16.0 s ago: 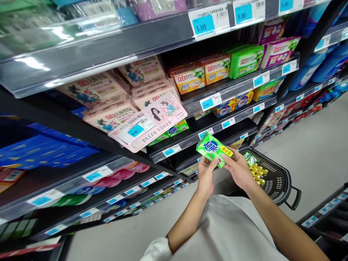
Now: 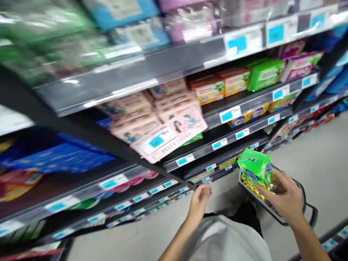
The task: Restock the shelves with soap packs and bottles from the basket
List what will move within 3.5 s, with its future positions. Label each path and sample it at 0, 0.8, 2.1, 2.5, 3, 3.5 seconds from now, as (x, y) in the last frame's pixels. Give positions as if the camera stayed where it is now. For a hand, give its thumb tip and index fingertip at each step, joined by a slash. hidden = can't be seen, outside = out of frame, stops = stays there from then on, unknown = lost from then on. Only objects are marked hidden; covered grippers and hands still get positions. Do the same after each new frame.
green soap pack: (256, 168) (192, 156) (174, 148) (174, 144) (181, 140) (188, 138)
left hand: (210, 188)/(210, 188) (122, 171)/(131, 159) (181, 147)/(150, 150) (177, 138)/(156, 141) (181, 136)/(171, 138) (180, 131)/(165, 134)
right hand: (257, 182)/(263, 170) (199, 163)/(196, 149) (173, 149)/(177, 132) (180, 150)/(179, 135) (192, 152)/(190, 144) (199, 154)/(196, 151)

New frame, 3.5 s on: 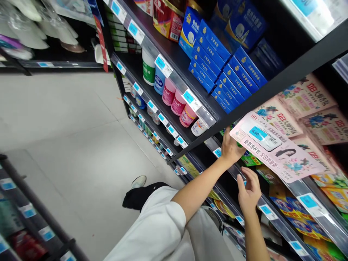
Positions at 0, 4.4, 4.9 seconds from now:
left hand: (253, 146)/(240, 130) (254, 148)/(261, 146) (260, 138)/(271, 144)

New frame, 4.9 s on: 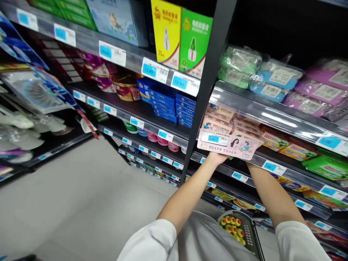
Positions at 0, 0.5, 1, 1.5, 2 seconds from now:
left hand: (223, 137)/(232, 137) (220, 155)/(222, 154) (210, 149)/(210, 152) (209, 149)/(208, 152) (208, 151)/(207, 153)

